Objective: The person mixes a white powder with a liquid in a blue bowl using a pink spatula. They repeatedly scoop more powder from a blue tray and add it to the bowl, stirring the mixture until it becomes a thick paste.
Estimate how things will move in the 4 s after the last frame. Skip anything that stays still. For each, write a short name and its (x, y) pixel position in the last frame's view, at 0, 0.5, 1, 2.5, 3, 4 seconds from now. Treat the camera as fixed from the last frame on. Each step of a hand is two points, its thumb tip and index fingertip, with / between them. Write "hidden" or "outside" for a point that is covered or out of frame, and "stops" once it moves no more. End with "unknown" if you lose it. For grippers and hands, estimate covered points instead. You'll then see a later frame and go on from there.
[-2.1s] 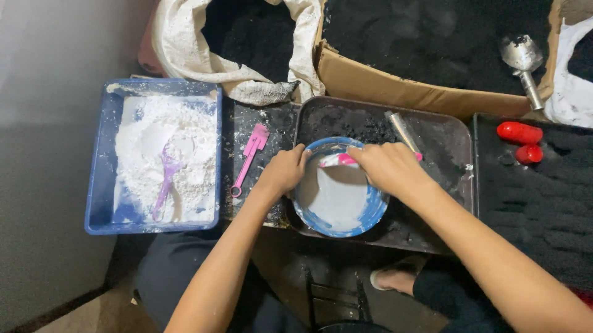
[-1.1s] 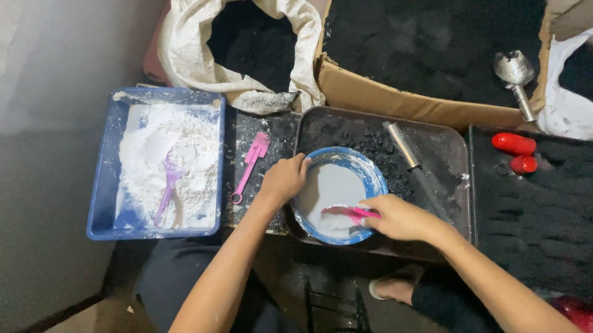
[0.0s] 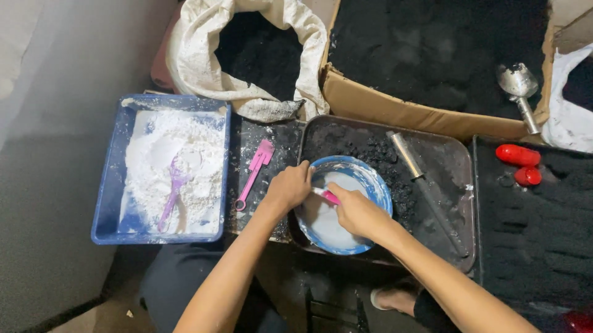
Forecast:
pink mixing spatula: (341, 203) (376, 232) (355, 176) (363, 211) (370, 213) (369, 213)
purple plastic scoop: (177, 184) (177, 184) (177, 184) (177, 184) (177, 184) (189, 188)
left hand: (313, 169)/(309, 173) (314, 169)/(309, 167) (313, 168)/(310, 166) (229, 156)/(219, 153) (175, 212)/(157, 210) (181, 208)/(181, 203)
right hand: (344, 208)/(327, 189) (379, 236)/(355, 221) (356, 180)/(338, 173) (364, 215)/(352, 205) (368, 216)/(360, 205) (366, 216)/(362, 210)

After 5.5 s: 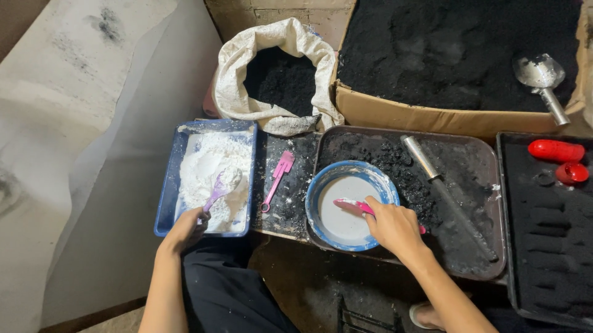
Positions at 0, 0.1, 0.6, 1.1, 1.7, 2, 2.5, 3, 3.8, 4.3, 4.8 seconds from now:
pink mixing spatula: (374, 212) (375, 210) (382, 198) (382, 197) (376, 198) (376, 208) (386, 201) (366, 219) (356, 201) (383, 216) (369, 214)
purple plastic scoop: (218, 193) (221, 192) (291, 194) (300, 196) (218, 186) (228, 189) stops
left hand: (208, 217)/(207, 221) (212, 216)/(212, 218) (280, 211)/(276, 220) (287, 213)/(278, 224) (216, 196)/(218, 208) (239, 190)/(234, 182) (314, 189)/(311, 181) (313, 185)/(311, 181) (311, 184)/(314, 191) stops
right hand: (369, 214)/(367, 210) (370, 213)/(369, 207) (377, 204)/(376, 192) (375, 204)/(373, 194) (370, 203)/(371, 193) (373, 213)/(368, 204) (382, 199)/(383, 203) (364, 223)/(374, 222) (358, 207)/(358, 206) (381, 218)/(370, 210) (363, 214)/(359, 212)

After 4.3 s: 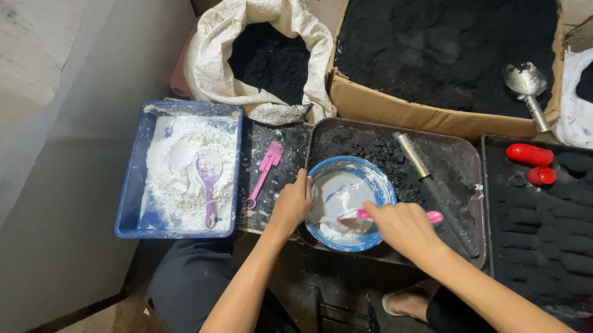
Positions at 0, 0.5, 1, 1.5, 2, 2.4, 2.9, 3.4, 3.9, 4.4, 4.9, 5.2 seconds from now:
pink mixing spatula: (382, 216) (365, 212) (358, 198) (377, 177) (354, 202) (373, 228) (372, 183) (350, 193) (362, 224) (392, 187) (366, 192) (362, 209)
right hand: (380, 217)/(368, 209) (359, 212)/(354, 210) (353, 194)/(351, 196) (370, 174)/(369, 174) (352, 204)/(344, 199) (371, 229)/(358, 224) (367, 180)/(365, 179) (342, 195)/(332, 193) (360, 226)/(343, 216) (387, 188)/(382, 179) (358, 193)/(354, 196) (358, 211)/(352, 214)

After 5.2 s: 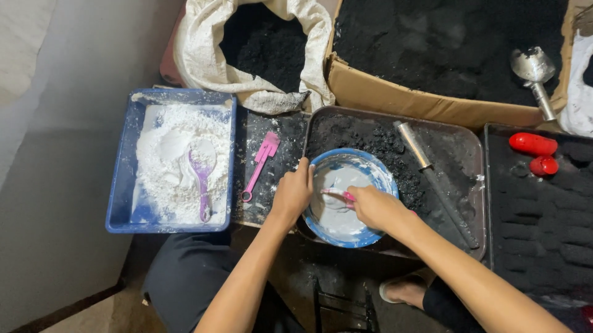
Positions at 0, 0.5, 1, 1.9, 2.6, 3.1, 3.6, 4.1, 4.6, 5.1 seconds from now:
pink mixing spatula: (361, 202) (388, 208) (370, 191) (371, 226) (381, 184) (355, 179) (347, 207) (383, 204) (381, 176) (368, 198)
right hand: (357, 204)/(351, 206) (384, 208)/(369, 198) (368, 190)/(366, 190) (366, 230)/(365, 231) (378, 184)/(374, 184) (355, 186)/(355, 190) (342, 214)/(341, 215) (376, 209)/(368, 202) (376, 180)/(375, 176) (365, 208)/(368, 211)

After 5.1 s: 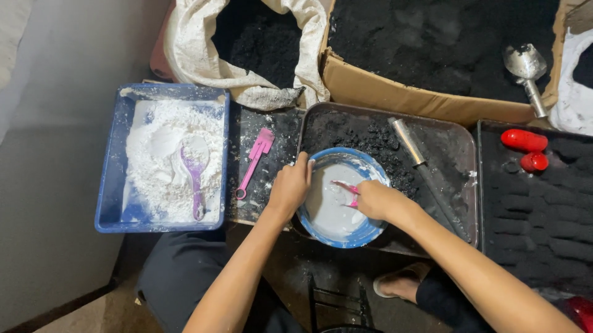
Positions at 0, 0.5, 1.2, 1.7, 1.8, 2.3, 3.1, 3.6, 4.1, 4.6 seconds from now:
pink mixing spatula: (363, 194) (351, 218) (376, 176) (387, 193) (385, 195) (354, 222) (367, 179) (353, 201) (384, 217) (366, 179)
right hand: (360, 204)/(363, 208) (347, 221)/(347, 226) (370, 172)/(370, 175) (379, 199)/(383, 197) (375, 203)/(381, 199) (352, 222)/(364, 235) (360, 179)/(363, 181) (348, 207)/(346, 210) (377, 221)/(373, 216) (358, 177)/(358, 173)

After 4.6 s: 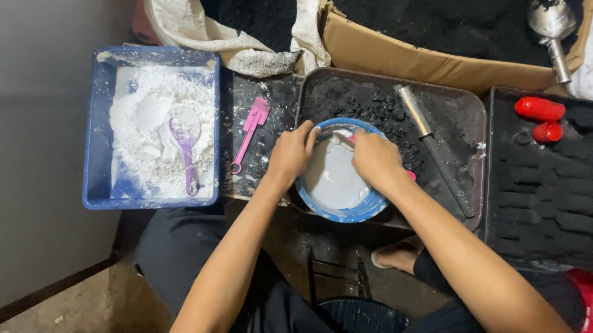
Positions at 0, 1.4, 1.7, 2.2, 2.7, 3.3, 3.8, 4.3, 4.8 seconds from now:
pink mixing spatula: (369, 152) (384, 151) (372, 147) (371, 179) (360, 199) (399, 162) (408, 149) (387, 151) (364, 152)
right hand: (361, 149)/(360, 145) (371, 163)/(370, 158) (367, 147)/(363, 145) (363, 190)/(362, 189) (356, 204)/(346, 205) (389, 168)/(380, 166) (403, 154)/(400, 147) (383, 153)/(383, 152) (360, 154)/(356, 152)

